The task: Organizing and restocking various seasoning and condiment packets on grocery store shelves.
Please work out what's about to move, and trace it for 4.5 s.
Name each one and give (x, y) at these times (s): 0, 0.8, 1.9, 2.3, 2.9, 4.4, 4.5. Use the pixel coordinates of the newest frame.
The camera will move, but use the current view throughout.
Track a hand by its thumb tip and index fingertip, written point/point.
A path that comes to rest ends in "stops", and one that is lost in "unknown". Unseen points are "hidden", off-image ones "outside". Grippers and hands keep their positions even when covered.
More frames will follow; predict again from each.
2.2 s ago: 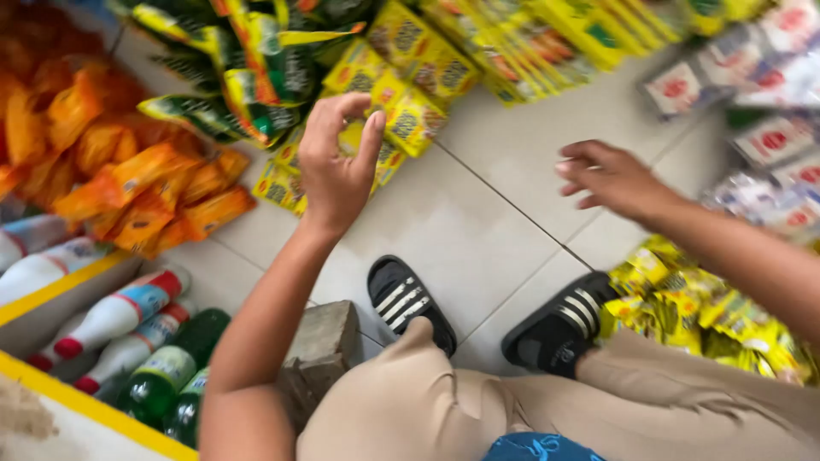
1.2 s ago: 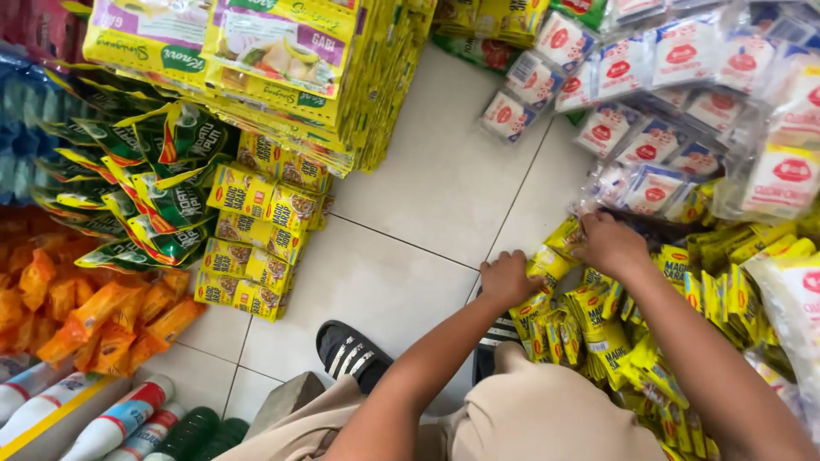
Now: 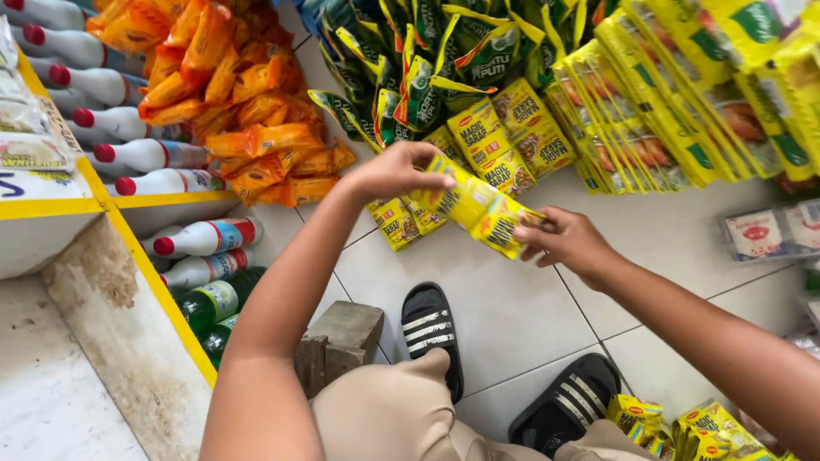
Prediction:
yellow Magic Sarap sachet bundle: (477, 205) (447, 174) (474, 160) stops
left hand: (450, 186)/(447, 179) (438, 155)/(432, 122) (719, 416)/(732, 370) (691, 425)/(665, 366) (682, 415)/(669, 370) (661, 400)/(719, 362) (662, 376)/(727, 368)
right hand: (518, 233)/(520, 230) (468, 204)/(469, 202) outside outside outside/(599, 425) (669, 420)/(712, 407) (674, 418)/(716, 400)

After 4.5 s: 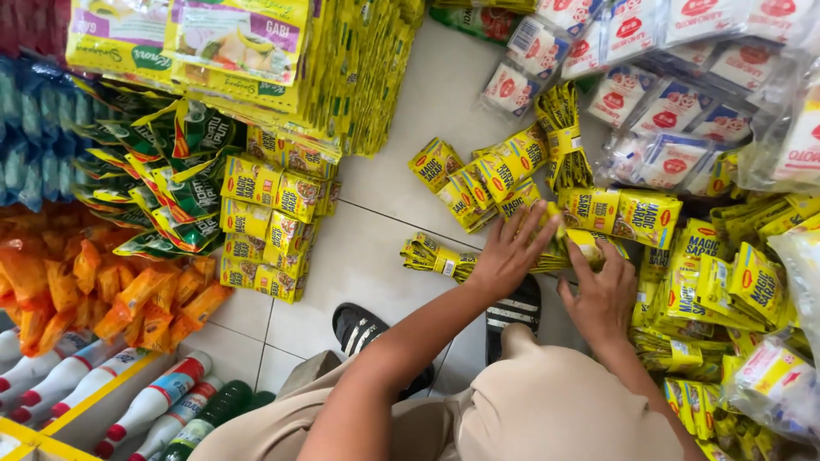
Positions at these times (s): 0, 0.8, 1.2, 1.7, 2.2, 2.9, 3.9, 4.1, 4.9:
yellow Magic Sarap sachet bundle: (532, 218) (483, 248) (390, 270) (334, 291) (280, 286) (279, 268) (286, 263) stops
yellow Magic Sarap sachet bundle: (442, 260) (442, 260) (442, 260) (442, 260) (442, 260) (442, 260) (442, 260) (442, 260) (369, 272)
left hand: (531, 258)/(554, 219) (438, 248)/(435, 195) (348, 307)/(310, 251) (277, 328)/(267, 281) (240, 306)/(233, 289) (237, 283)/(210, 286) (309, 302)/(287, 290) (377, 308)/(365, 278) (328, 271)/(346, 265)
right hand: (563, 283)/(573, 247) (532, 300)/(506, 238) (426, 308)/(404, 259) (349, 319)/(348, 288) (283, 307)/(293, 297) (282, 297)/(293, 286) (390, 286)/(394, 256) (422, 314)/(421, 270) (356, 289)/(343, 265)

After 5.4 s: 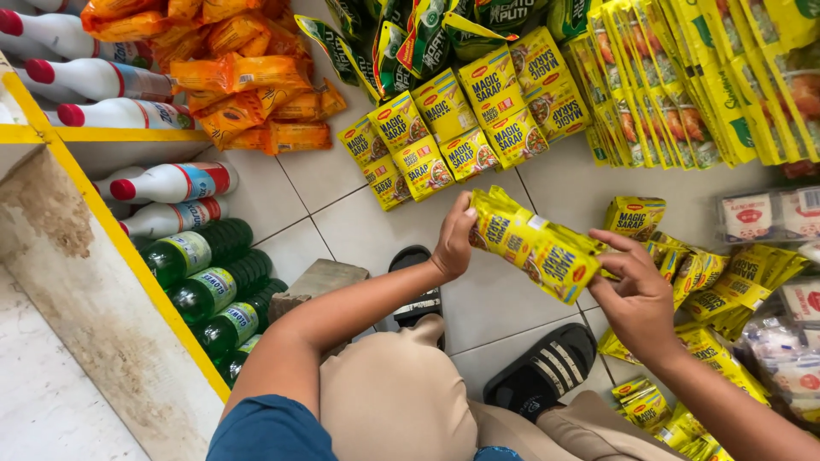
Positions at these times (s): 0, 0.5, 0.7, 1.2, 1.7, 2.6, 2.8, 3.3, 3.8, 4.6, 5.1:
yellow Magic Sarap sachet bundle: (534, 243) (535, 247) (537, 246) (521, 247) (356, 206) (355, 157) (355, 155) (384, 154) stops
yellow Magic Sarap sachet bundle: (632, 222) (632, 222) (632, 222) (632, 222) (632, 222) (632, 222) (632, 222) (632, 222) (612, 242) (592, 236) (612, 237)
left hand: (471, 211)/(486, 205) (486, 258)/(480, 215) (497, 265)/(480, 220) (475, 238)/(475, 207) (327, 178)/(310, 167) (345, 141)/(307, 129) (348, 141)/(306, 129) (430, 168)/(384, 126) (578, 257)/(562, 239) (567, 219)/(551, 211) (586, 203)/(592, 200)
right hand: (587, 277)/(593, 264) (579, 283)/(592, 264) (573, 279)/(586, 259) (572, 274)/(575, 265) (409, 246)/(402, 225) (376, 222)/(380, 191) (375, 220)/(381, 190) (562, 246)/(554, 220) (619, 234)/(626, 228) (602, 270)/(616, 239) (620, 264)/(619, 232)

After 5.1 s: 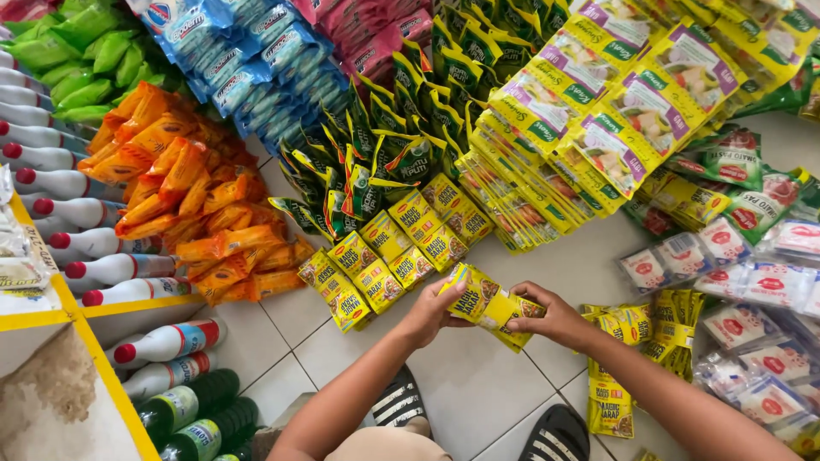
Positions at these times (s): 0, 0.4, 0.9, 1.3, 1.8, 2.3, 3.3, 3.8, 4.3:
yellow Magic Sarap sachet bundle: (491, 305) (487, 308) (482, 297) (450, 244) (450, 208) (452, 211) (445, 210) stops
yellow Magic Sarap sachet bundle: (620, 323) (620, 323) (620, 323) (620, 323) (620, 323) (620, 323) (577, 332) (548, 332) (517, 323)
left hand: (461, 284)/(476, 282) (453, 290)/(469, 285) (454, 281)/(461, 275) (427, 227)/(430, 222) (432, 187)/(424, 164) (460, 225)/(437, 182) (565, 333)/(532, 306) (521, 342)/(529, 313) (488, 321)/(485, 284)
right hand: (510, 326)/(507, 302) (510, 329)/(501, 309) (505, 315)/(503, 294) (479, 271)/(477, 269) (472, 252)/(473, 239) (474, 256)/(484, 235) (614, 343)/(608, 305) (573, 349)/(570, 308) (541, 355)/(538, 314)

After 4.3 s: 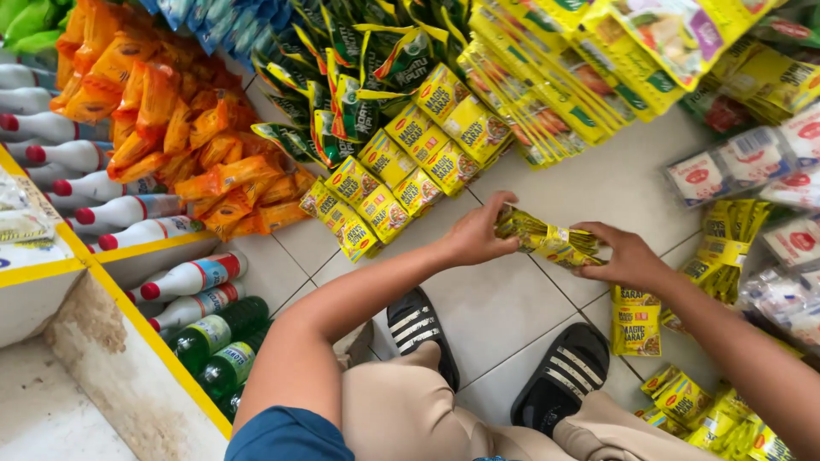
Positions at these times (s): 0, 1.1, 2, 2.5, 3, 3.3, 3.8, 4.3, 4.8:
yellow Magic Sarap sachet bundle: (551, 239) (432, 161) (440, 152) stops
yellow Magic Sarap sachet bundle: (635, 316) (635, 316) (635, 316) (635, 316) (593, 296) (571, 292) (553, 278) (424, 243) (392, 189)
left hand: (518, 242)/(514, 201) (400, 129)/(386, 116) (407, 116)/(390, 104) (486, 174)/(471, 147) (551, 280)/(549, 262) (533, 276)/(532, 262) (513, 273)/(513, 270) (370, 227)/(377, 228) (341, 170)/(347, 167)
right hand: (577, 274)/(576, 230) (458, 199)/(459, 190) (464, 183)/(463, 190) (625, 259)/(644, 265) (589, 283)/(614, 282) (582, 273)/(595, 253) (583, 301)/(593, 290) (473, 284)/(470, 267) (418, 247)/(430, 209)

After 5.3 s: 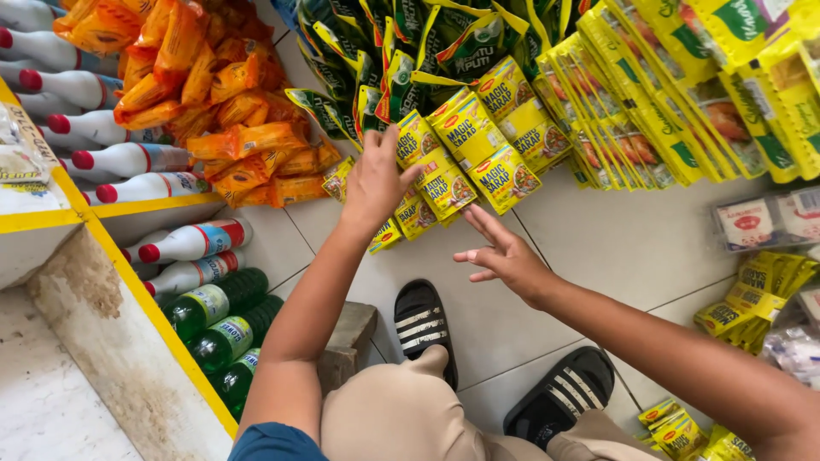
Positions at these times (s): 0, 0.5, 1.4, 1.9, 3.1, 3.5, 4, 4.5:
yellow Magic Sarap sachet bundle: (758, 298) (758, 298) (767, 281) (694, 294) (368, 191) (366, 196) (367, 190) (379, 189)
left hand: (420, 167)/(393, 128) (445, 166)/(422, 128) (728, 297)/(712, 257) (707, 328)/(672, 282) (380, 207)/(354, 189) (382, 214)/(349, 201) (383, 207)/(335, 185) (396, 206)/(367, 170)
right hand: (474, 253)/(477, 205) (542, 287)/(539, 241) (752, 293)/(799, 278) (715, 301)/(698, 278) (401, 235)/(401, 202) (400, 240)/(393, 207) (406, 230)/(400, 208) (438, 256)/(411, 224)

